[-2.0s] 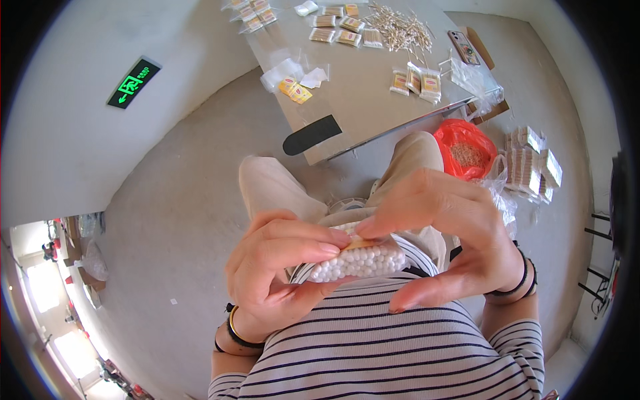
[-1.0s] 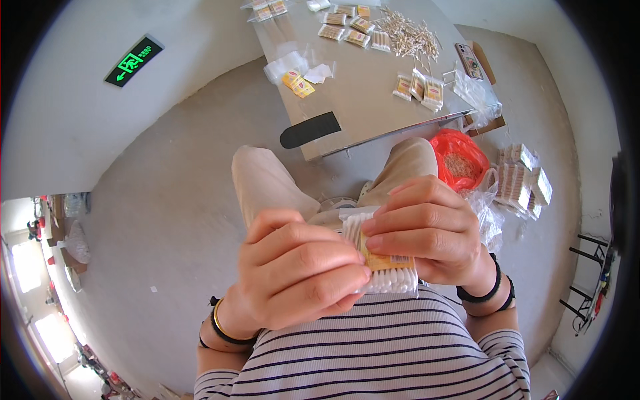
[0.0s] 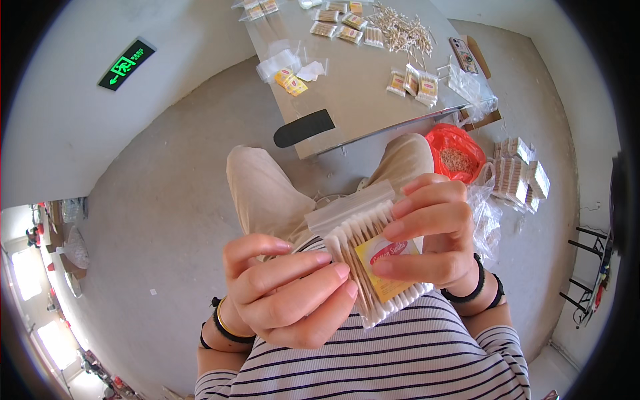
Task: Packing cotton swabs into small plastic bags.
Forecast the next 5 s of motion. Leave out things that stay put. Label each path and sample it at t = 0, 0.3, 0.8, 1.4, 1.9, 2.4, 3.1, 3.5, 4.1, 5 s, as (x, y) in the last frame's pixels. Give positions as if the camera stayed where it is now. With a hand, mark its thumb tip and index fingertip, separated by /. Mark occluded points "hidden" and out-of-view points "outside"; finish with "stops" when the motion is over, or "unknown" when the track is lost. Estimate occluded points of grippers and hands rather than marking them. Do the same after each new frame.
clear bag of cotton swabs with yellow label: (375, 259) (374, 252) (372, 249) (364, 249) (370, 264) (372, 274) (370, 284) (367, 282) (366, 286) (375, 242)
left hand: (349, 281)/(352, 297) (352, 286)/(355, 300) (355, 299)/(369, 308) (351, 293)/(361, 302) (364, 294)/(356, 284) (356, 311)/(355, 300) (364, 319)/(361, 318) (352, 318)/(356, 320) (346, 314)/(361, 322) (347, 274)/(356, 259)
right hand: (376, 268)/(377, 267) (379, 259)/(377, 261) (375, 256)/(375, 259) (374, 253)/(370, 255) (379, 267)/(366, 257) (384, 276)/(370, 268) (380, 293)/(370, 281) (384, 296)/(372, 280) (384, 299)/(372, 289) (372, 253)/(366, 268)

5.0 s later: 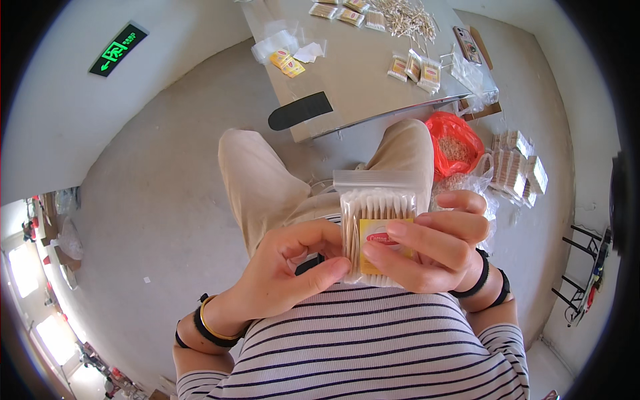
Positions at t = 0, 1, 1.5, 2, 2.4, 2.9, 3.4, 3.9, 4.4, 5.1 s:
clear bag of cotton swabs with yellow label: (378, 233) (349, 230) (342, 228) (339, 237) (338, 237) (337, 237) (339, 237) (347, 244) (341, 249) (345, 249)
left hand: (347, 267)/(356, 251) (328, 240)/(334, 201) (315, 235)/(310, 186) (310, 240)/(309, 192) (309, 248)/(310, 200) (312, 246)/(304, 193) (319, 251)/(310, 199) (327, 248)/(332, 203) (328, 251)/(348, 210) (353, 255)/(355, 219)
right hand: (374, 244)/(369, 262) (379, 226)/(377, 203) (383, 221)/(376, 202) (385, 231)/(377, 212) (383, 232)/(383, 212) (378, 237)/(375, 215) (375, 232)/(374, 213) (380, 239)/(366, 217) (369, 243)/(370, 220) (375, 249)/(365, 222)

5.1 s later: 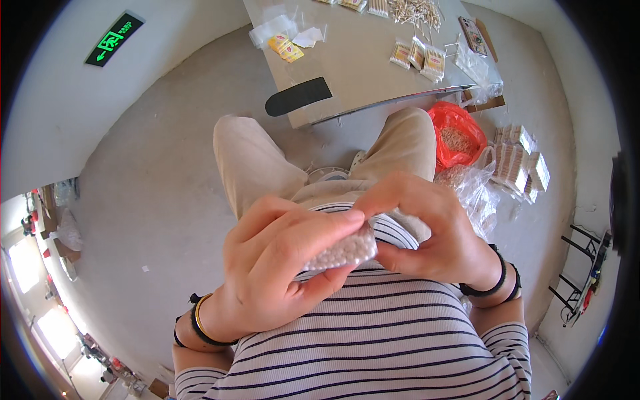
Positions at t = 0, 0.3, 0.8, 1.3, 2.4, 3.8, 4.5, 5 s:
clear bag of cotton swabs with yellow label: (340, 246) (340, 249) (319, 193) (314, 195) (314, 206) (360, 203) (362, 175) (362, 169)
left hand: (348, 251)/(350, 215) (353, 255)/(355, 237) (280, 196)/(273, 164) (282, 194)/(271, 172) (279, 217)/(260, 187) (328, 215)/(317, 194) (320, 195)/(312, 188) (317, 191)/(311, 188)
right hand: (372, 246)/(362, 217) (363, 238)/(351, 217) (359, 218)/(358, 184) (359, 187)/(367, 146) (376, 201)/(370, 184) (375, 192)/(376, 152) (394, 177)/(411, 133) (390, 172)/(413, 133)

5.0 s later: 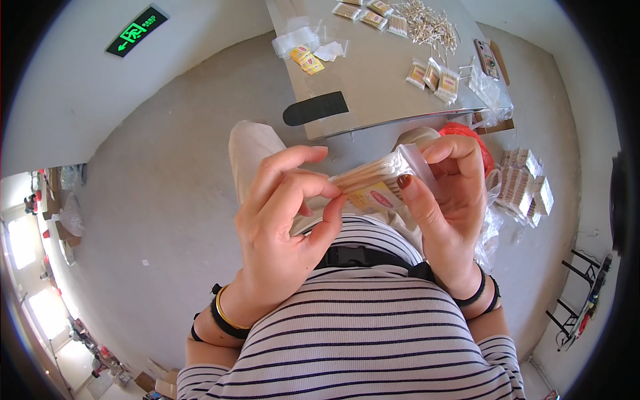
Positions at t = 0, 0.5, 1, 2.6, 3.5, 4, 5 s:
clear bag of cotton swabs with yellow label: (378, 182) (377, 166) (340, 208) (338, 147) (327, 112) (364, 108) (336, 109)
left hand: (333, 200)/(329, 196) (355, 207)/(343, 162) (351, 212)/(348, 186) (306, 149)/(318, 135) (286, 102)/(321, 113) (262, 148)/(282, 151) (352, 101)/(366, 77)
right hand: (403, 187)/(426, 153) (431, 160)/(435, 129) (368, 204)/(373, 180) (388, 116)/(391, 150) (347, 92)/(356, 110) (366, 97)/(374, 102) (363, 129)/(357, 118)

